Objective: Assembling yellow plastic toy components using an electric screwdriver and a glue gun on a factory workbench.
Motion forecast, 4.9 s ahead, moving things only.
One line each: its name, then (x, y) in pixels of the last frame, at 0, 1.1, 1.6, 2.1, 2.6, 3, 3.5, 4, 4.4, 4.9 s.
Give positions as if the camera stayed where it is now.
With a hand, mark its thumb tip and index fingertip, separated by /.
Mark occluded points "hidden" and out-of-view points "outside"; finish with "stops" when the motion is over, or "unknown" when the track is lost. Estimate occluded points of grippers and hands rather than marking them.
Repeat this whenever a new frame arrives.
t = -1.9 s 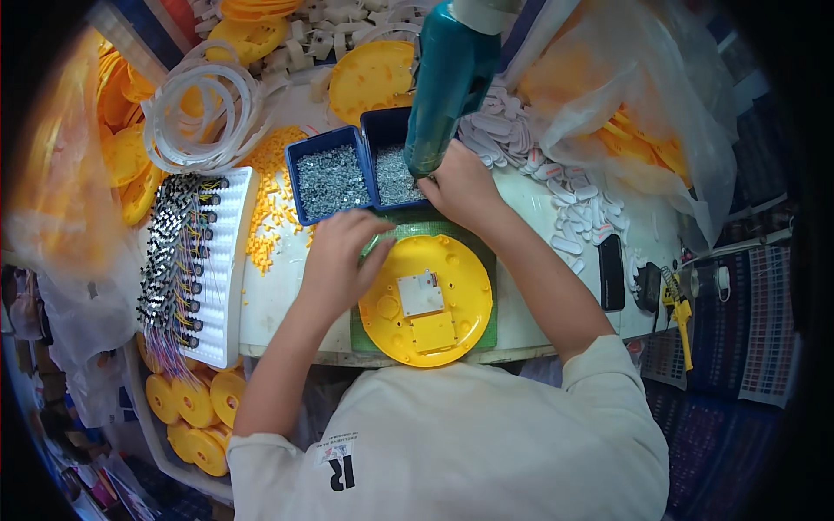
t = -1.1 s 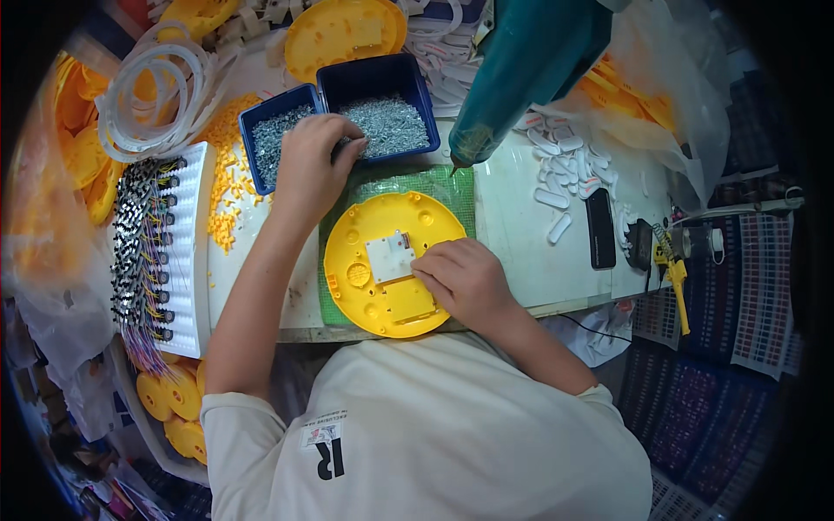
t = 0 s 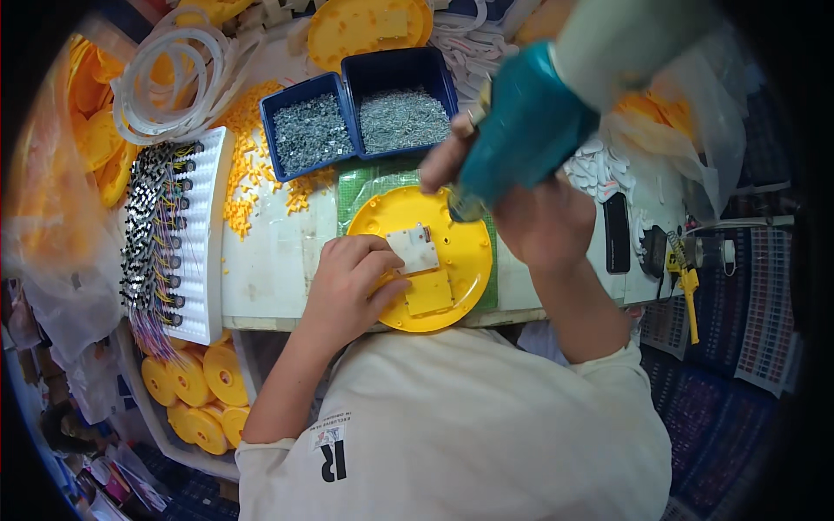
teal electric screwdriver: (524, 126) (525, 262) (529, 180) (501, 180) (497, 185) (433, 200) (466, 262) (454, 238) (494, 209) (425, 269)
left hand: (400, 283)/(395, 266) (440, 280)/(434, 215) (409, 325)/(406, 272) (411, 325)/(408, 273) (410, 325)/(407, 273) (413, 324)/(411, 273) (414, 325)/(400, 266) (415, 323)/(400, 262) (414, 310)/(399, 249) (417, 311)/(403, 249)
right hand: (547, 157)/(446, 115) (496, 260)/(433, 236) (580, 198)/(438, 146) (543, 186)/(423, 172) (529, 193)/(399, 157) (434, 209)/(370, 208) (461, 266)/(400, 243) (514, 250)/(408, 202) (591, 220)/(423, 162) (468, 288)/(393, 238)

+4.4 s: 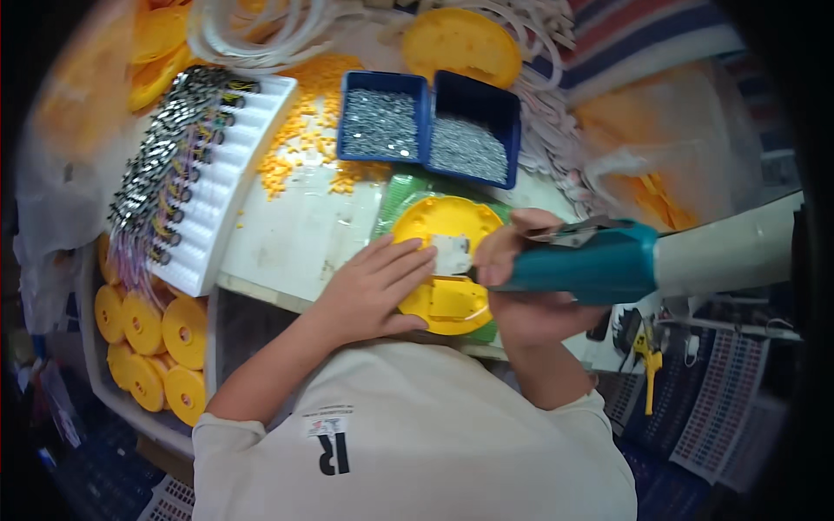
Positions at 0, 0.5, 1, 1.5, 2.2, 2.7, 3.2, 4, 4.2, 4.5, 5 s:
teal electric screwdriver: (584, 263) (529, 286) (712, 208) (636, 200) (632, 123) (632, 123) (632, 123) (632, 123) (632, 123) (632, 123) (652, 167)
small speaker with wires and circuit board: hidden hidden hidden hidden (214, 114) (319, 184) (421, 273) (410, 258) (414, 260) (412, 260) (421, 260)
left hand: (423, 324)/(431, 264) (426, 326)/(434, 265) (555, 382)/(584, 350) (531, 439)/(530, 402) (216, 122)/(208, 114) (262, 155)/(318, 140) (392, 244)/(425, 241) (381, 254)/(398, 243) (371, 239)/(385, 219) (379, 140)/(382, 120) (387, 127)/(378, 122)
right hand: (627, 291)/(518, 202) (524, 318)/(450, 253) (655, 247)/(583, 195) (593, 244)/(605, 182) (558, 275)/(576, 243) (433, 253)/(406, 234) (436, 290)/(432, 280) (422, 271)/(424, 256) (422, 272)/(423, 256) (421, 271)/(422, 256) (639, 218)/(606, 150)

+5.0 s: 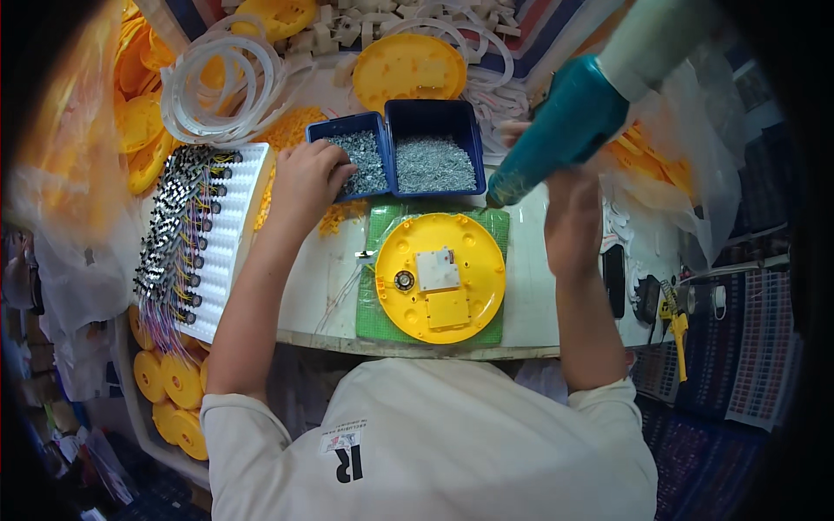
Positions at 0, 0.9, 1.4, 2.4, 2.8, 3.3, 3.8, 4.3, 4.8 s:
teal electric screwdriver: (560, 128) (523, 243) (506, 227) (464, 223) (435, 235) (514, 235) (520, 243) (499, 233) (493, 237)
left hand: (350, 168)/(341, 165) (420, 302)/(431, 290) (407, 307)/(406, 278) (417, 335)/(399, 311) (417, 335)/(399, 311) (343, 191)/(337, 172) (349, 198)/(347, 191) (398, 299)/(398, 294) (397, 300)/(400, 291)
right hand: (578, 183)/(538, 126) (573, 260)/(449, 215) (563, 240)/(445, 200) (512, 233)/(412, 204) (451, 242)/(384, 232) (562, 251)/(445, 207) (559, 260)/(449, 221) (540, 250)/(421, 216) (541, 255)/(407, 221)

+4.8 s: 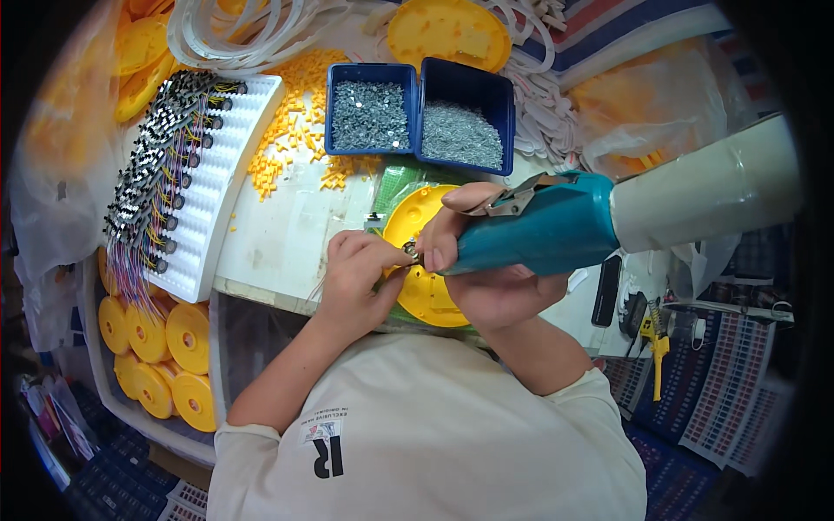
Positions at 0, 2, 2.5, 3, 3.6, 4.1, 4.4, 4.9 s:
teal electric screwdriver: (541, 228) (505, 255) (569, 201) (645, 124) stops
left hand: (398, 272)/(405, 263) (418, 314)/(413, 250) (383, 261)/(374, 210) (345, 271)/(365, 268) (373, 252)/(359, 243) (344, 236)/(337, 246) (324, 240)/(317, 248) (350, 255)/(343, 252)
right hand: (587, 258)/(447, 189) (513, 271)/(421, 233) (620, 239)/(503, 146) (563, 287)/(570, 256) (540, 315)/(540, 303) (642, 362)/(639, 358) (649, 351)/(647, 349) (649, 354)/(656, 345)

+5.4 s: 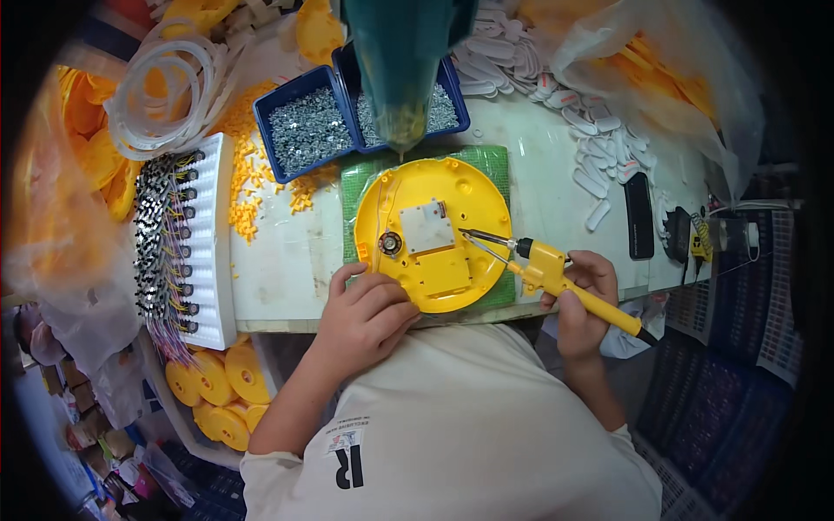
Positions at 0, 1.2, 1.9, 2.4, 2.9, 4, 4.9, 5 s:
yellow soldering gun: (558, 280) (499, 292) (486, 296) (489, 295) (500, 295) (505, 296) (521, 298) (518, 298)
round yellow toy base with white gearbox: (434, 236) (431, 213) stops
small speaker with wires and circuit board: (390, 244) (387, 220) (387, 221) (387, 220) hidden (386, 219) stops
left hand: (407, 311)/(408, 309) (399, 256)/(395, 252) stops
right hand: (562, 291)/(573, 250) (498, 304)/(516, 267) (492, 315)/(506, 285) (493, 316)/(506, 279) (506, 313)/(521, 270) (506, 312)/(524, 270) (519, 311)/(536, 271) (517, 312)/(534, 272)

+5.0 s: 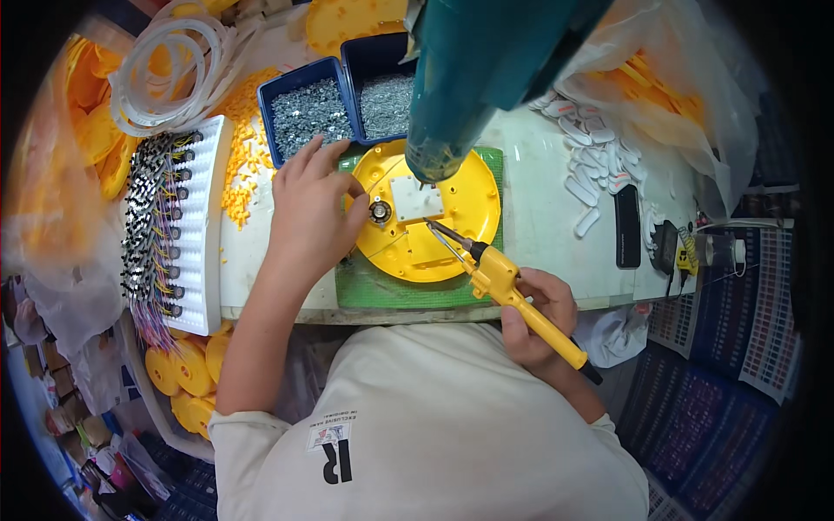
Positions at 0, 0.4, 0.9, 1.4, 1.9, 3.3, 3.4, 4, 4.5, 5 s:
yellow soldering gun: (508, 292) (508, 287) (524, 290) (540, 304) (527, 317) (527, 319) (530, 319) (530, 317) (569, 279) (518, 183)
left hand: (358, 198)/(350, 197) (304, 225)/(288, 217) (354, 180)/(347, 154) (397, 224)/(396, 214) (433, 260)/(435, 251) (437, 259)/(436, 250) (437, 259)/(436, 251) (439, 257)/(437, 250) (377, 233)/(372, 212) (348, 252)/(337, 246)
right hand: (505, 309)/(523, 270) (506, 303)/(523, 264) (522, 306)/(540, 268) (534, 318)/(555, 290) (523, 331)/(545, 302) (516, 333)/(543, 304) (520, 333)/(546, 304) (522, 330)/(546, 301) (562, 296)/(589, 256) (491, 215)/(508, 169)

